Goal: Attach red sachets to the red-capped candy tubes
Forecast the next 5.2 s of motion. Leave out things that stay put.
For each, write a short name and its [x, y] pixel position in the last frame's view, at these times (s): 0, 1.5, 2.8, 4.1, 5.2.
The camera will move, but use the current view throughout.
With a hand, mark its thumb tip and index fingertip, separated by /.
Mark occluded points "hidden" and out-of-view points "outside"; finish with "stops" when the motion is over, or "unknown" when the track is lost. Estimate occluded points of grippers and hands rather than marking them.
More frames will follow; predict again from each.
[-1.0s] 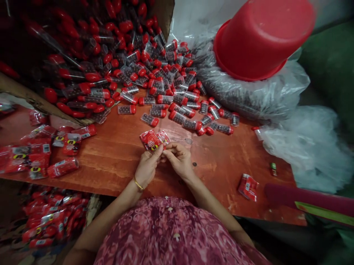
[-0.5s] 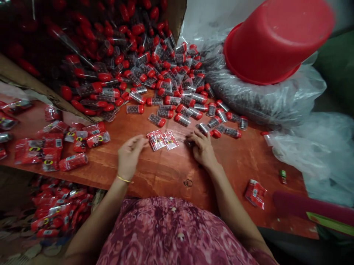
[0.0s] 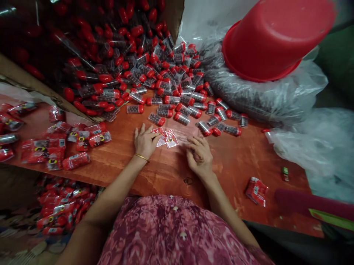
red-capped candy tube: [191, 148] [192, 143] [191, 155] [186, 150] [166, 143]
red printed sachet: [158, 135] [175, 142] [175, 143] [177, 138] [162, 139]
left hand: [160, 136]/[160, 134] [176, 140]/[171, 142] [180, 146]/[178, 142] [181, 145]/[183, 154] [177, 143]/[178, 145]
right hand: [189, 150]/[185, 148] [190, 145]/[193, 146] [191, 159]/[190, 155] [183, 154]/[181, 153] [167, 152]/[170, 157]

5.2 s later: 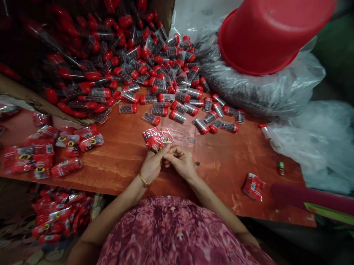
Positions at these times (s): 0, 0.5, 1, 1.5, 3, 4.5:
red-capped candy tube: [160, 146] [103, 129] stops
red printed sachet: [156, 141] [100, 128] stops
red-capped candy tube: [200, 126] [194, 127] [186, 140] [192, 139] [195, 149] [184, 151]
red printed sachet: hidden hidden [154, 133] [163, 136] [169, 138] [172, 142]
left hand: [172, 144]/[174, 146] [110, 131]/[126, 132] [156, 136]/[157, 134] [162, 141]/[159, 136] [167, 137]/[164, 142] [182, 150]/[180, 154]
right hand: [162, 154]/[166, 158] [194, 132]/[189, 129] [186, 146]/[182, 145] [171, 138]/[167, 144] [193, 152]/[199, 148] [184, 153]/[180, 153]

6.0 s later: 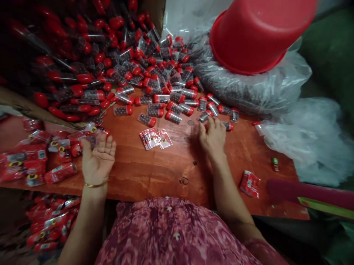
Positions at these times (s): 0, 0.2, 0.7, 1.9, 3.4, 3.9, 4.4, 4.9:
red-capped candy tube: [95, 139] [80, 143] stops
red printed sachet: [91, 138] [76, 144] stops
red-capped candy tube: [209, 126] [196, 132] [193, 133] [197, 138] [177, 152] [176, 153] [172, 151] [163, 146]
red printed sachet: hidden hidden [149, 135] [166, 142] [169, 141] [163, 140] [161, 138] [157, 139]
left hand: [83, 139]/[100, 136] [112, 137]/[121, 136] [152, 138]/[152, 134] [167, 138]/[164, 141] [181, 151]/[177, 148] [174, 145]/[174, 146] [170, 144]/[174, 149] [168, 143]/[171, 147]
right hand: [198, 125]/[202, 120] [189, 135]/[194, 128] [179, 143]/[178, 138] [200, 137]/[193, 130] [181, 154]/[177, 156] [176, 155]/[173, 156] [172, 153]/[168, 153] [168, 149]/[166, 152]

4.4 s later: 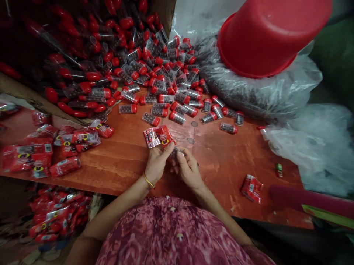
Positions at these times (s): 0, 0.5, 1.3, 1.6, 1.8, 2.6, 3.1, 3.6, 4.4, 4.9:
red-capped candy tube: [176, 150] [167, 144] [161, 143] [148, 142] [102, 143] [89, 155] stops
red printed sachet: [165, 136] [161, 137] [152, 136] [144, 138] [97, 143] [87, 156] stops
red-capped candy tube: [151, 119] [151, 119] [151, 119] [151, 119] [149, 120] [185, 136] [190, 135] [190, 135] [193, 139] [188, 163]
red printed sachet: hidden hidden hidden hidden hidden [154, 132] [161, 132] [167, 140] [166, 138] [169, 142]
left hand: [175, 142]/[178, 148] [172, 141]/[174, 146] [166, 138]/[169, 146] [156, 141]/[157, 148] [105, 135]/[114, 138] [157, 138]/[157, 134] [162, 135]/[164, 132] [171, 145]/[169, 144] [164, 136]/[161, 140] [171, 141]/[168, 145]
right hand: [176, 152]/[172, 152] [172, 148]/[169, 150] [166, 152]/[164, 153] [151, 150]/[156, 154] [141, 135]/[144, 128] [183, 142]/[179, 138] [170, 138]/[165, 137] [174, 146]/[171, 153] [191, 145]/[195, 136] [197, 166]/[188, 164]

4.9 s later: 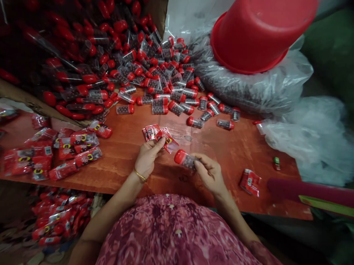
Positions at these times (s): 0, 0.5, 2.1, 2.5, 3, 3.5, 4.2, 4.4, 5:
red-capped candy tube: [186, 160] [180, 156] [173, 146] [169, 141] [110, 138] [110, 145] stops
red printed sachet: [166, 140] [168, 142] [165, 133] [161, 135] [106, 137] [108, 145] stops
red-capped candy tube: [195, 123] [195, 123] [195, 123] [195, 123] [191, 123] [192, 141] [198, 143] stops
red printed sachet: hidden hidden hidden hidden hidden [153, 132] [159, 132] [164, 134] [169, 136]
left hand: [168, 138]/[166, 143] [170, 140]/[169, 143] [172, 139]/[172, 141] [170, 140]/[171, 144] [108, 136]/[117, 139] [157, 138]/[156, 131] [159, 132]/[161, 131] [165, 136]/[165, 132] [170, 137]/[166, 141]
right hand: [195, 162]/[186, 160] [187, 157]/[178, 156] [177, 151]/[174, 145] [169, 149]/[172, 144] [179, 126]/[184, 121] [189, 146]/[193, 136] [172, 141]/[168, 136] [170, 136]/[166, 137] [179, 145]/[176, 145]

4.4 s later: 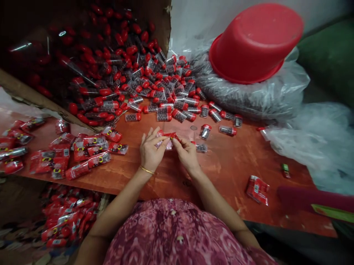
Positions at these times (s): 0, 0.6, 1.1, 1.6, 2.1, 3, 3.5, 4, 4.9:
red-capped candy tube: [200, 147] [200, 147] [193, 159] [183, 160] [184, 158] [180, 150] [176, 143] [158, 142] [86, 145]
red printed sachet: [168, 138] [172, 140] [173, 141] [171, 141] [172, 142] [172, 137] [170, 135] [154, 139] [84, 145]
red-capped candy tube: [205, 132] [205, 132] [205, 132] [205, 132] [205, 132] [205, 132] [205, 132] [205, 132] [190, 141]
left hand: [168, 140]/[168, 136] [173, 140]/[170, 145] [173, 140]/[171, 145] [173, 141]/[171, 145] [173, 141]/[172, 145] [178, 143]/[178, 151] [177, 142]/[179, 149] [158, 141]/[161, 147] [159, 136]/[160, 134]
right hand: [173, 139]/[170, 141] [182, 149]/[179, 149] [197, 163]/[192, 161] [187, 164]/[184, 165] [189, 161]/[186, 161] [183, 156]/[179, 154] [177, 150]/[177, 150] [162, 147]/[168, 152] [182, 143]/[180, 139]

